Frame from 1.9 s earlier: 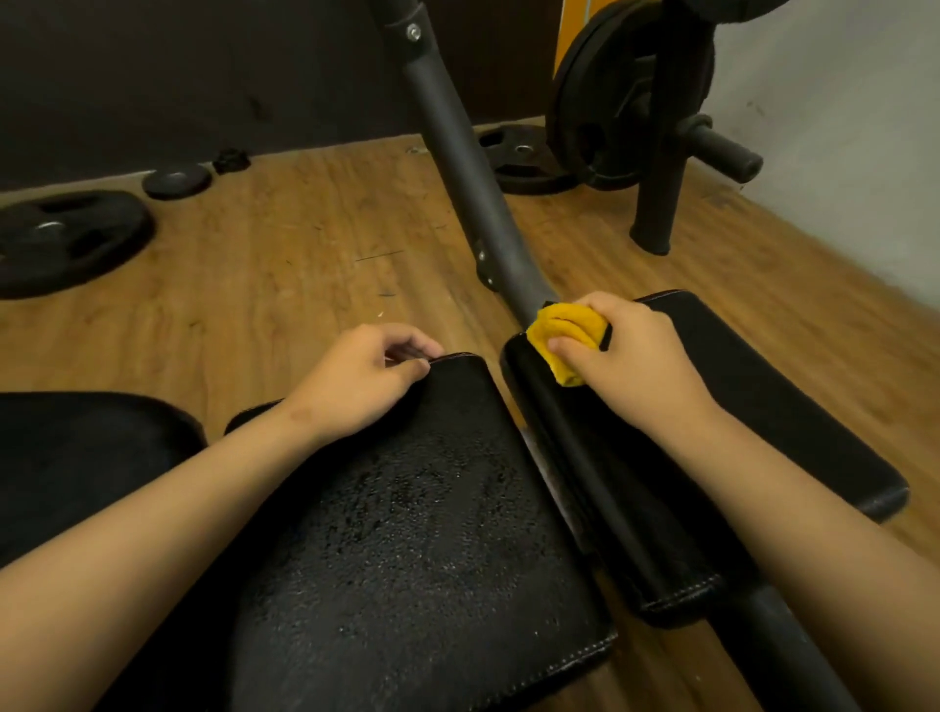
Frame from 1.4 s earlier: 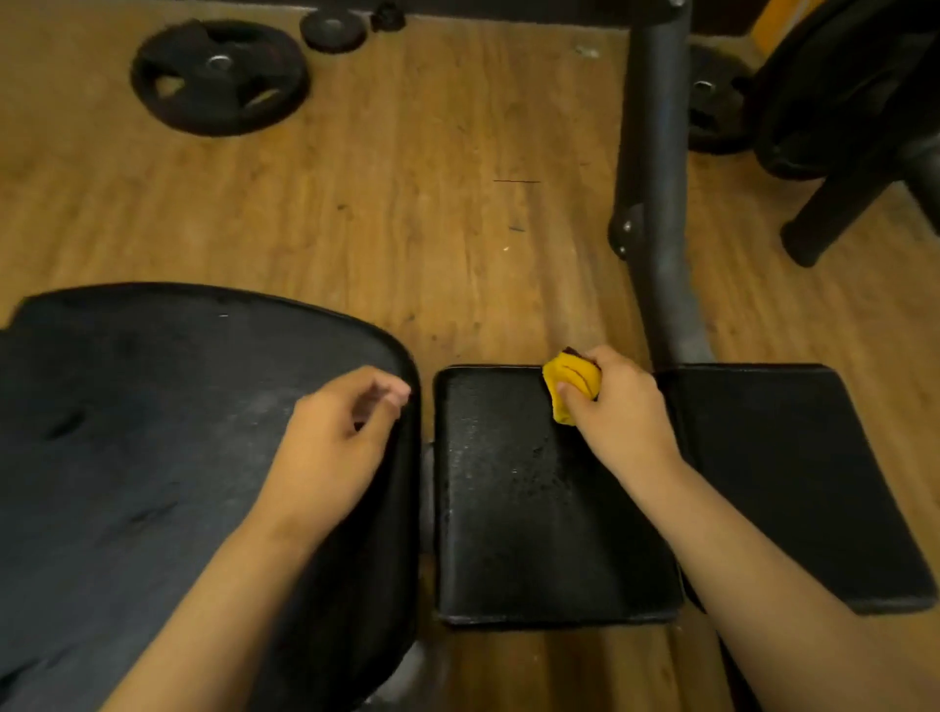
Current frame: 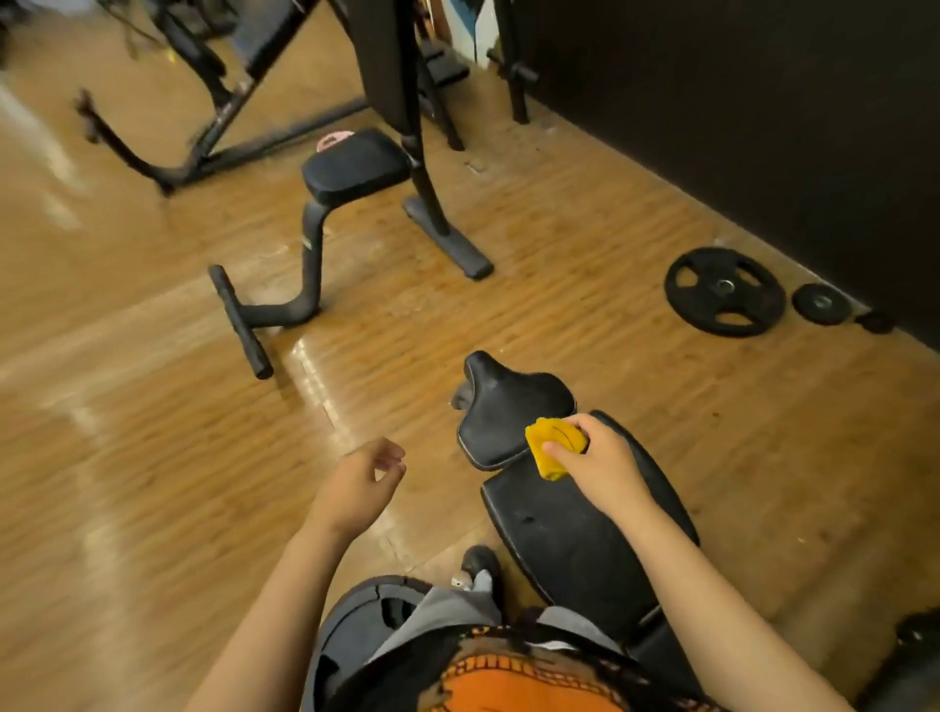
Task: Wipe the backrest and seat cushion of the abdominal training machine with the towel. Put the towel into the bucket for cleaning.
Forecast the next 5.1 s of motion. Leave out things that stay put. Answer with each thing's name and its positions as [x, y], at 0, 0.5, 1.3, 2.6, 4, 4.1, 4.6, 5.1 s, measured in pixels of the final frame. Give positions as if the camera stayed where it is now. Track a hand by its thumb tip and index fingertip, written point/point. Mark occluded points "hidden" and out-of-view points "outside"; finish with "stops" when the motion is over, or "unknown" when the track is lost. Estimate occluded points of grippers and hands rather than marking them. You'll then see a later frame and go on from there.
yellow towel with black trim: [554, 445] [522, 452] [161, 338] [45, 202] [150, 70] [158, 63] [231, 47] [274, 55]
left hand: [401, 460]/[404, 456] [299, 534]/[303, 527] [1, 410]/[12, 406] outside [109, 54]/[116, 57] [126, 45]/[131, 49] [194, 47]/[200, 50] [239, 30]/[241, 37]
right hand: [545, 441]/[553, 428] [511, 449]/[521, 439] [153, 342]/[162, 333] [41, 205]/[45, 201] [151, 73]/[149, 67] [157, 62]/[162, 62] [229, 44]/[238, 47] [272, 51]/[279, 57]

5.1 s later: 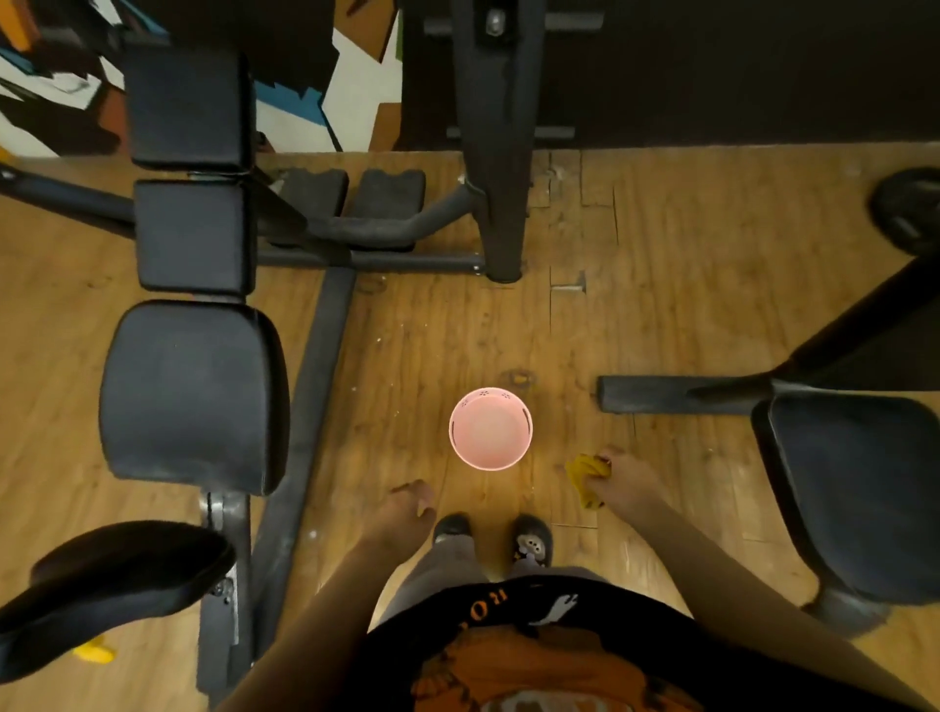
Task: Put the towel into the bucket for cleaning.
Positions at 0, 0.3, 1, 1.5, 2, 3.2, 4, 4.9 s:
yellow towel with black trim: [587, 477] [583, 394] [479, 305] [503, 260] [465, 267] [444, 248] [446, 280] [444, 289]
left hand: [435, 506]/[432, 508] [466, 408]/[472, 397] [454, 306]/[464, 281] [428, 263]/[429, 242] [450, 253]/[455, 254] [398, 217]/[415, 228] [380, 266]/[386, 254] [400, 235]/[410, 259]
right hand: [582, 476]/[591, 467] [581, 390]/[597, 384] [496, 283]/[494, 301] [532, 233]/[531, 249] [471, 237]/[480, 250] [463, 236]/[494, 220] [492, 297]/[513, 224] [456, 277]/[442, 275]

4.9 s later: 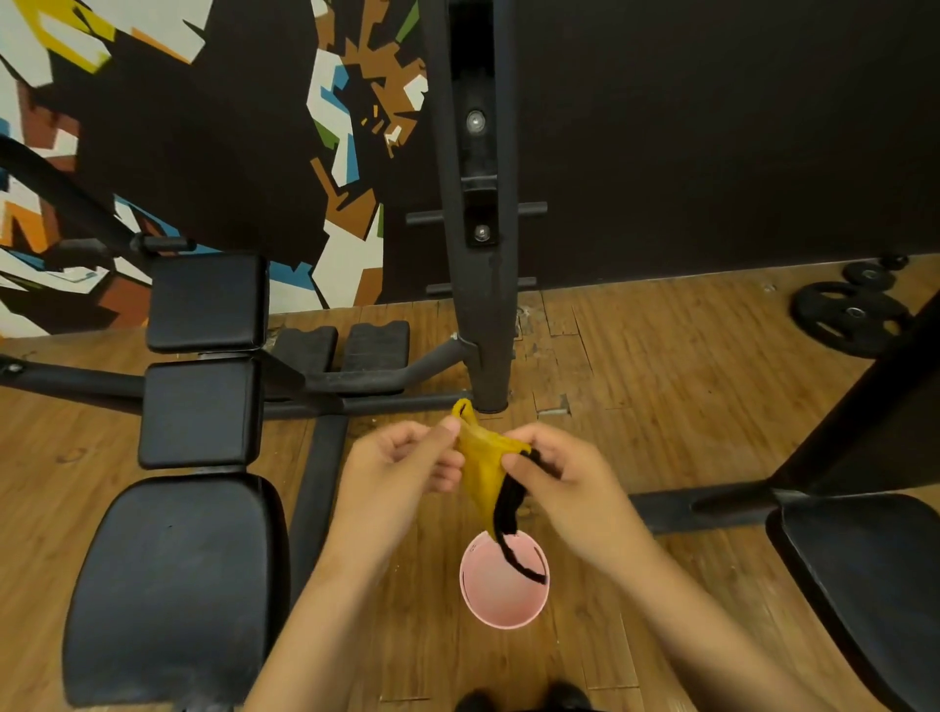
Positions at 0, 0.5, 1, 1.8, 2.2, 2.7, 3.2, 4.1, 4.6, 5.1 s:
yellow towel with black trim: [493, 470] [503, 510] [465, 508] [467, 482] [484, 505] [482, 499] [482, 481] [502, 500] [502, 493] [480, 499]
left hand: [452, 427]/[459, 444] [506, 451]/[501, 471] [434, 432]/[452, 451] [399, 430]/[426, 421] [427, 466]/[446, 452] [417, 458]/[422, 445] [473, 449]/[487, 448] [505, 512]/[489, 480] [469, 511]/[465, 477] [470, 476]/[480, 452]
right hand: [502, 456]/[489, 456] [515, 434]/[511, 430] [505, 499]/[491, 498] [520, 459]/[488, 445] [513, 492]/[497, 460] [521, 478]/[502, 455] [455, 545]/[476, 439] [491, 499]/[515, 457] [526, 464]/[536, 439] [492, 556]/[487, 446]

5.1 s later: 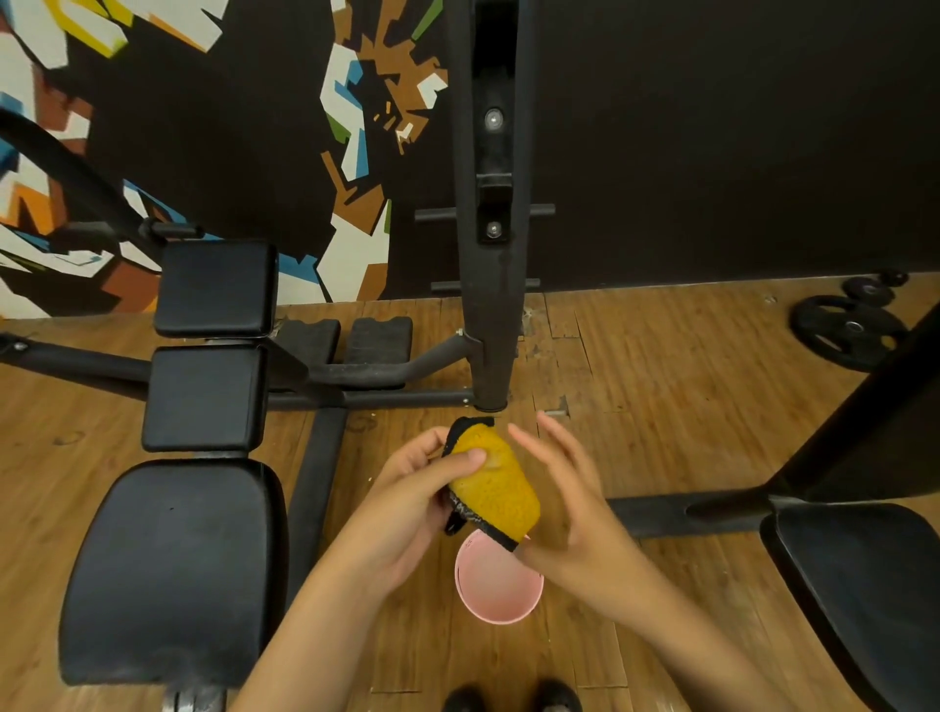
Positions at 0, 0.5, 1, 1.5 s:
yellow towel with black trim: [491, 483] [489, 486] [461, 490] [458, 570]
left hand: [483, 459]/[491, 438] [454, 487]/[460, 480] [433, 483]/[432, 484] [461, 574]/[448, 560]
right hand: [500, 540]/[499, 431] [513, 446]/[495, 443] [476, 469]/[477, 468] [470, 552]/[472, 552]

